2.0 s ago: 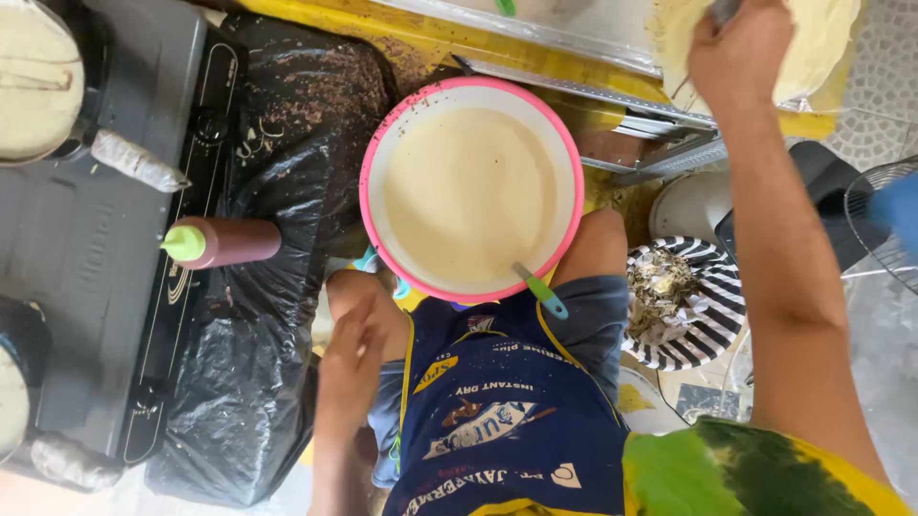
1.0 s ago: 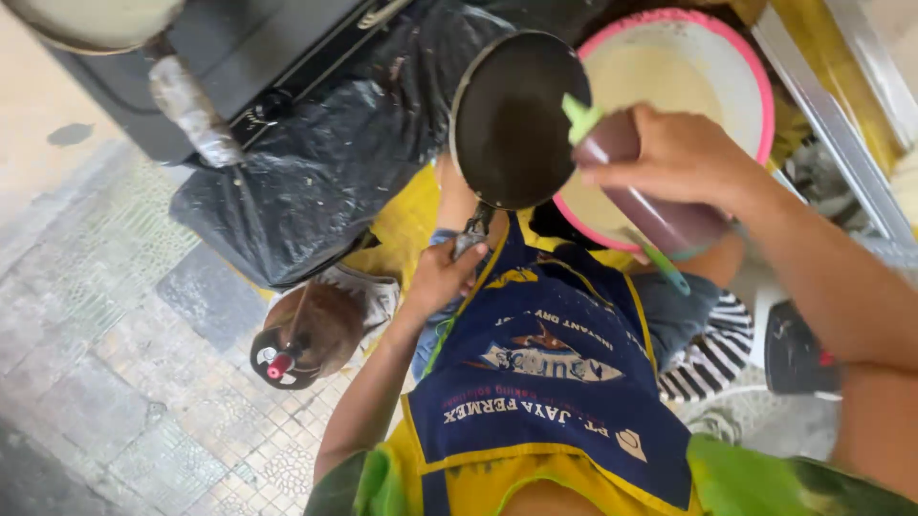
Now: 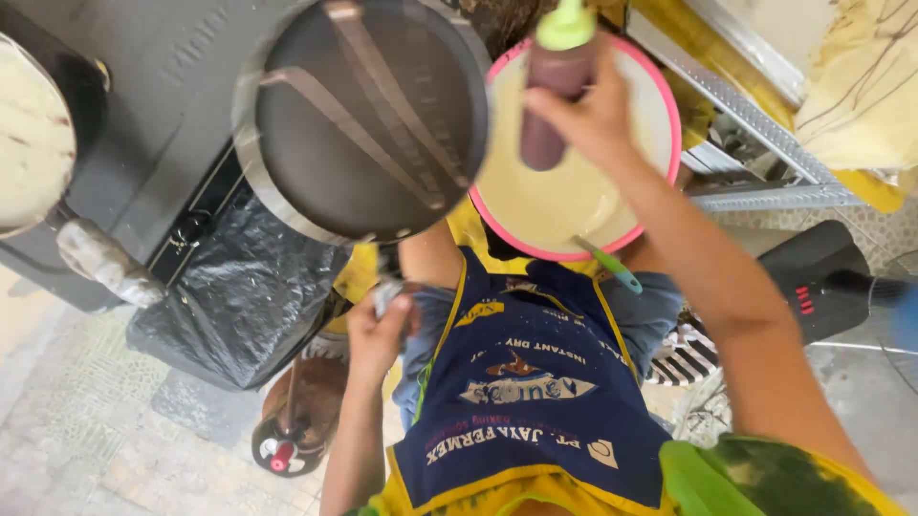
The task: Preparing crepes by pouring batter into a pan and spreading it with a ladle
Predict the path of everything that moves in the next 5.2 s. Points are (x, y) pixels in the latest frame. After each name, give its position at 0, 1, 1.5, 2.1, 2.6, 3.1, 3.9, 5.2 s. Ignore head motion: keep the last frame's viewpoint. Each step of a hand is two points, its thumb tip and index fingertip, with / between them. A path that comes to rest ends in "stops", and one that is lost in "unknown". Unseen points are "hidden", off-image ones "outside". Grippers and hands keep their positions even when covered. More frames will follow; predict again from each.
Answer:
black crepe pan with wrapped handle: (366, 115) (535, 170) (538, 144) (530, 122) (595, 136) (616, 162) (584, 156) (570, 129)
squeeze bottle with green cap: (556, 86) (331, 109) stops
ladle with green handle: (605, 262) (655, 206) (637, 203) (641, 136) (623, 176) (692, 167) (687, 177) (626, 263)
left hand: (404, 295)/(417, 298) (474, 250)/(444, 253) (485, 211)/(461, 241) (484, 227)/(492, 245) (533, 201)/(530, 227) (538, 250)/(524, 258) (517, 244)/(483, 247) (497, 214)/(478, 205)
right hand: (529, 98)/(568, 40) (681, 219)/(685, 219) (716, 256)/(709, 212) (709, 207)/(705, 171) (676, 241)/(681, 213) (713, 252)/(733, 220) (713, 244)/(724, 223) (427, 45)/(430, 26)

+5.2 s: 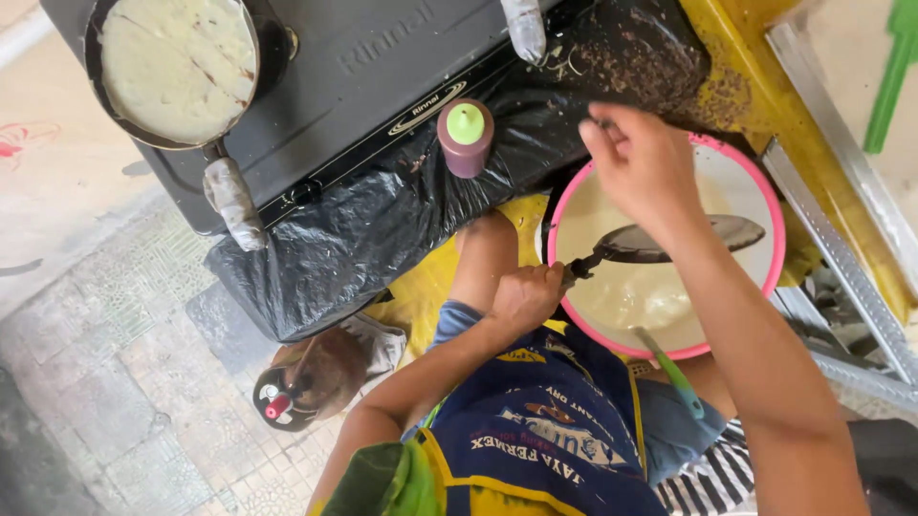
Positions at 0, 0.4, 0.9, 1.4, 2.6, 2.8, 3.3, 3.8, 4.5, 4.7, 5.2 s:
black crepe pan with wrapped handle: (677, 239) (630, 200) outside (518, 51) stops
black crepe pan with wrapped handle: (524, 26) outside (911, 51) outside (330, 88) (273, 161) (547, 227) (668, 305) (318, 142) (310, 174) (615, 253)
squeeze bottle with green cap: (465, 139) (465, 139) (465, 139) (465, 139) (465, 139) (446, 133) (660, 316) (738, 381) (517, 134) (474, 116) (479, 123)
ladle with green handle: (668, 370) (668, 370) (668, 370) (668, 370) (668, 370) (668, 370) (668, 370) (668, 370) (668, 370) (668, 370) (689, 347)
left hand: (571, 283)/(556, 268) (567, 269)/(549, 276) outside (548, 46)/(554, 48) (415, 304)/(406, 292) (353, 338)/(345, 343) (486, 335)/(472, 349) (581, 365)/(560, 377) (393, 339)/(393, 352) (390, 369)/(394, 376) (533, 330)/(511, 338)
right hand: (583, 127)/(590, 108) outside (916, 273)/(867, 223) outside (510, 186)/(543, 150) (432, 150)/(458, 94) (631, 304)/(650, 259) (695, 365)/(736, 356) (484, 156)/(539, 92) (455, 139)/(507, 87) (712, 367)/(709, 371)

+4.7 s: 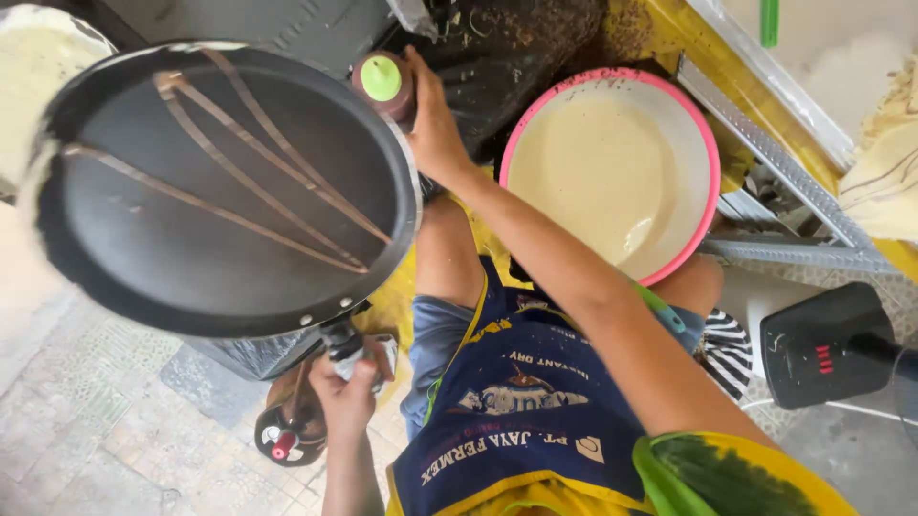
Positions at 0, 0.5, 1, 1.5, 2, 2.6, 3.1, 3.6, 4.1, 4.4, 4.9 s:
black crepe pan with wrapped handle: (227, 189) (564, 193) (589, 165) (558, 138) (585, 129) (630, 208) (653, 210) (635, 196) (641, 185) (615, 205) (630, 196)
ladle with green handle: (657, 305) (659, 266) (712, 259) (691, 191) (684, 218) (680, 225) (732, 225) (713, 226) (673, 251) (644, 271) (629, 289)
left hand: (368, 365)/(376, 372) (507, 290)/(488, 305) (527, 238)/(489, 230) (516, 213)/(507, 244) (556, 243)/(558, 262) (572, 274)/(552, 286) (575, 290)/(559, 303) (565, 280)/(553, 295) (543, 270)/(511, 271) (527, 260)/(520, 248) (520, 262)/(523, 269)
right hand: (374, 119)/(410, 50) (683, 278)/(682, 283) (783, 308)/(766, 287) (742, 271)/(748, 234) (755, 308)/(756, 274) (705, 295)/(721, 268) (750, 309)/(773, 286) (734, 307)/(759, 281) (705, 300)/(707, 283) (672, 309)/(666, 288) (621, 307)/(650, 297)

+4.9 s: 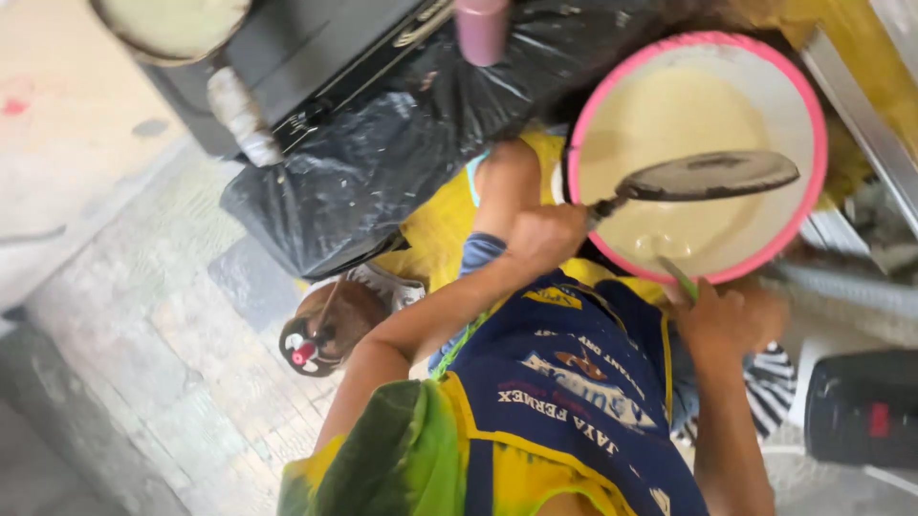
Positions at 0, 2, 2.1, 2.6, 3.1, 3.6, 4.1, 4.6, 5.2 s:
black crepe pan with wrapped handle: (709, 176) (178, 13) stops
black crepe pan with wrapped handle: (172, 22) outside outside outside (298, 44) (457, 114) (694, 231) (689, 207) (291, 95)
squeeze bottle with green cap: (482, 29) (482, 29) (482, 29) (482, 29) (482, 29) (668, 75) (765, 287) (812, 273) (482, 24)
ladle with green handle: (678, 278) (700, 300) stops
left hand: (572, 223)/(574, 231) (479, 174)/(439, 198) (501, 182)/(468, 208) (610, 177)/(584, 132) (440, 253)/(425, 233) (454, 254)/(443, 282) (609, 295)/(586, 305) (598, 279)/(577, 292) (412, 283)/(417, 274)
right hand: (667, 292)/(700, 290) outside outside outside (518, 132)/(556, 103) (670, 70)/(696, 20) (718, 298)/(764, 260) (764, 261)/(824, 230) (469, 71)/outside

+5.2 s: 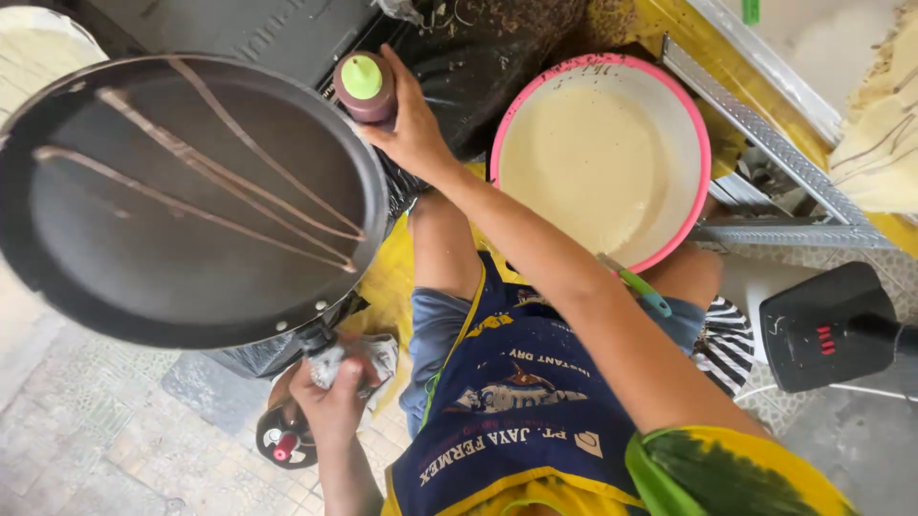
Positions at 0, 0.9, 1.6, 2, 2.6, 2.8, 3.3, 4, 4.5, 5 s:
black crepe pan with wrapped handle: (189, 201) (585, 159) (549, 122) (560, 126) (608, 190) (629, 199) (653, 189) (656, 188) (636, 206) (663, 202)
ladle with green handle: (634, 284) (739, 232) (688, 153) (676, 166) (666, 204) (667, 204) (752, 185) (677, 188) (673, 194) (711, 184)
left hand: (357, 358)/(363, 345) (508, 236)/(479, 223) (506, 201)/(504, 232) (537, 241)/(544, 255) (565, 235)/(549, 253) (576, 257)/(553, 266) (582, 287)/(577, 298) (578, 280)/(567, 289) (573, 262)/(555, 278) (589, 260)/(564, 276)
right hand: (367, 132)/(393, 53) (805, 274)/(806, 244) (758, 242)/(757, 203) (770, 263)/(758, 222) (717, 281)/(731, 252) (703, 279)/(722, 252) (792, 290)/(808, 258) (732, 271)/(749, 242) (713, 276)/(730, 251) (745, 280)/(757, 257)

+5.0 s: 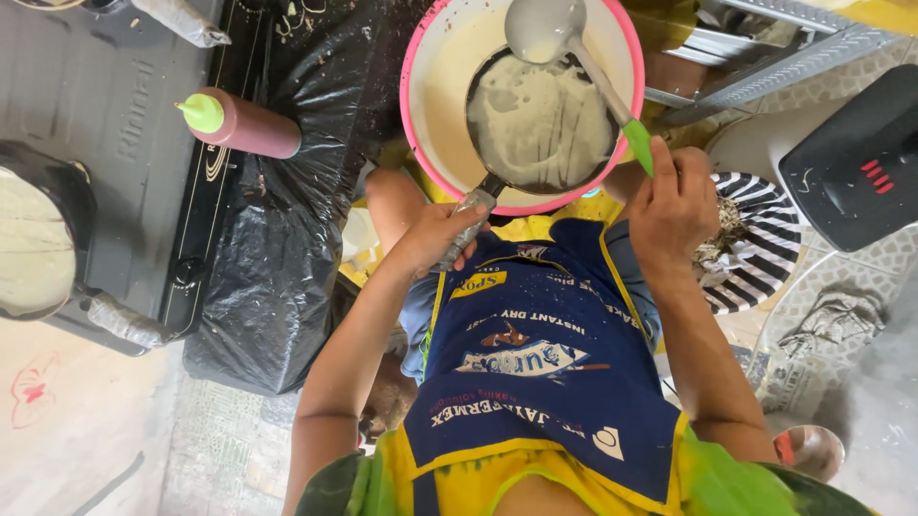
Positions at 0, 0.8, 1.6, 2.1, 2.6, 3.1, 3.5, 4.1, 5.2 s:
black crepe pan with wrapped handle: (169, 14) (169, 14) (169, 14) (98, 1) outside outside outside outside (89, 263)
black crepe pan with wrapped handle: (542, 120) (543, 94) (540, 111) (484, 71) outside outside outside outside outside
squeeze bottle with green cap: (242, 125) (242, 125) (242, 125) (242, 125) (242, 125) (242, 125) (242, 125) (242, 125) (264, 121)
ladle with green handle: (597, 79) (652, 77) (594, 171) (582, 191) (598, 199) stops
left hand: (486, 206)/(481, 228) (475, 209)/(473, 226) (443, 206)/(424, 187) (464, 193)/(452, 200) (405, 132)/(414, 147) outside outside (403, 120)/(453, 131) (282, 336)/(293, 347)
right hand: (657, 168)/(658, 140) (707, 183)/(712, 157) (630, 207)/(620, 188) (586, 214)/(586, 185) outside/(142, 15) outside (742, 98)/(699, 78) (889, 5)/outside (265, 152)/(262, 86)

